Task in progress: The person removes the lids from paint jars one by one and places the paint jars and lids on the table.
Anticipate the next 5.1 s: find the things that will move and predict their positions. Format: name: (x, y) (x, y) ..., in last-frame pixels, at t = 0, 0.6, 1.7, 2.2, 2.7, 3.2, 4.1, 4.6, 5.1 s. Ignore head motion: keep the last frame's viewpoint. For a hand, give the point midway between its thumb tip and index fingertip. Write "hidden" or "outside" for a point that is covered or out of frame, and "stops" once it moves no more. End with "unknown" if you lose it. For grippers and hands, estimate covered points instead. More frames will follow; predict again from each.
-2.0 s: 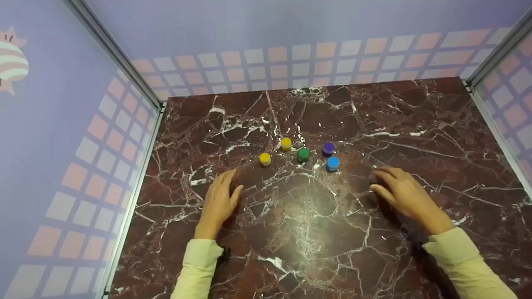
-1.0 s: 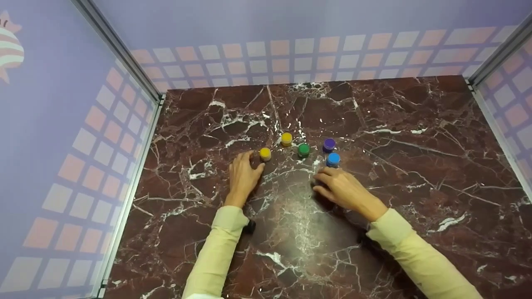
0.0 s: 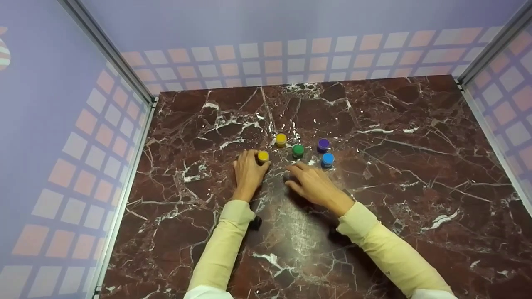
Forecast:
small yellow paint jar: (263, 158) (281, 165) (300, 177) (300, 175) (300, 180) (302, 180) (304, 174) (303, 174) hidden
yellow paint jar lid: (263, 155) (281, 161) (302, 174) (303, 173) (304, 179) (306, 178) (308, 170) (308, 171) hidden
left hand: (261, 154) (279, 161) (298, 176) (299, 175) (302, 179) (302, 179) (302, 173) stops
right hand: (283, 172) (284, 159) (292, 172) (293, 171) (295, 178) (296, 180) (296, 162) (296, 167) (295, 172)

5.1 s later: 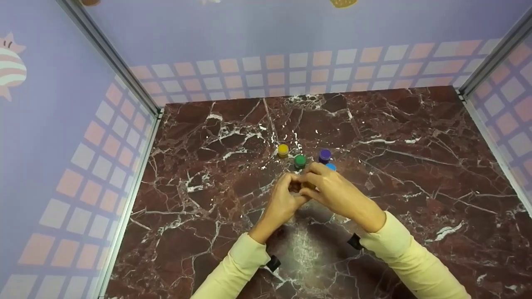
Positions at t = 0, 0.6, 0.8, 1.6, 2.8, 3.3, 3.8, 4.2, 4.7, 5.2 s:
right hand: (296, 182) (300, 190) (300, 190) (303, 170) (301, 182) (302, 183) (299, 185) (297, 189) (295, 189) (302, 171)

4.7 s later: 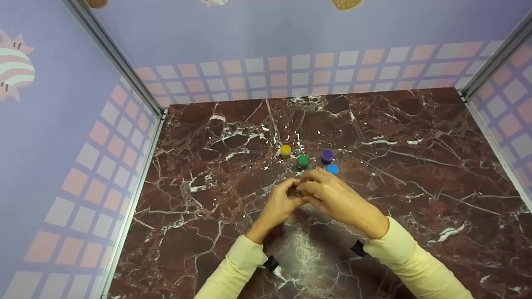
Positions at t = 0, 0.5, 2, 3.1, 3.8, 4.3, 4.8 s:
small yellow paint jar: hidden (300, 183) hidden hidden (304, 196) (303, 196) (301, 188)
yellow paint jar lid: hidden (300, 180) hidden hidden (308, 195) (307, 195) (302, 186)
right hand: (297, 189) (305, 170) (298, 184) (297, 194) (298, 196) (297, 195) (301, 171)

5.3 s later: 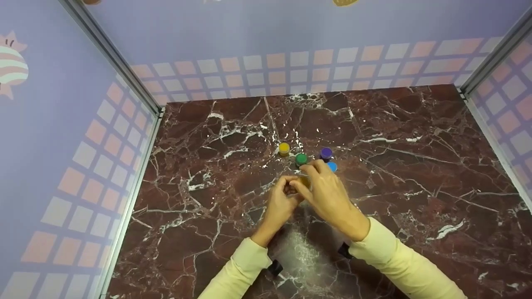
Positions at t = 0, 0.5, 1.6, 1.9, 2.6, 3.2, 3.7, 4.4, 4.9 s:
small yellow paint jar: hidden hidden hidden hidden hidden (301, 196) (301, 191) (299, 181) hidden
yellow paint jar lid: (303, 181) (303, 184) hidden hidden hidden (305, 196) (303, 188) (301, 178) hidden
right hand: (294, 172) (293, 176) (296, 184) (295, 185) (296, 194) (295, 197) (293, 185) (292, 173) (292, 176)

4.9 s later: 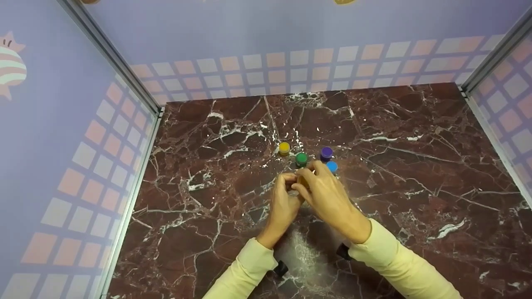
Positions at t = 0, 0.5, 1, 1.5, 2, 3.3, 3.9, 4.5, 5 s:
small yellow paint jar: hidden hidden hidden hidden hidden (285, 185) (261, 182) (248, 180) (244, 180)
yellow paint jar lid: hidden hidden hidden hidden hidden (299, 178) (292, 180) (278, 185) (271, 185)
left hand: (298, 181) (299, 182) (303, 182) (302, 185) (300, 184) (285, 181) (263, 179) (249, 177) (244, 177)
right hand: (292, 176) (294, 178) (299, 178) (298, 182) (294, 182) (295, 175) (286, 177) (275, 182) (267, 180)

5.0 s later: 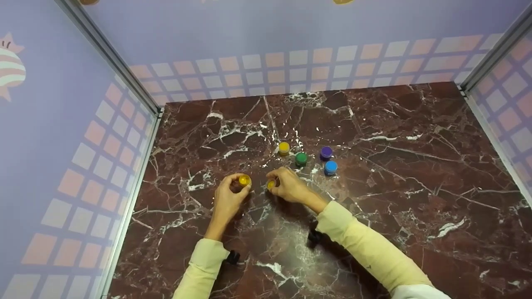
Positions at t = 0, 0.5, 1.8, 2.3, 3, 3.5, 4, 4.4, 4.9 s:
yellow paint jar lid: (271, 185) (261, 186) stops
right hand: (267, 180) (259, 182) (257, 184) (252, 181) (264, 155) (272, 146) (277, 145) (276, 149) (265, 149)

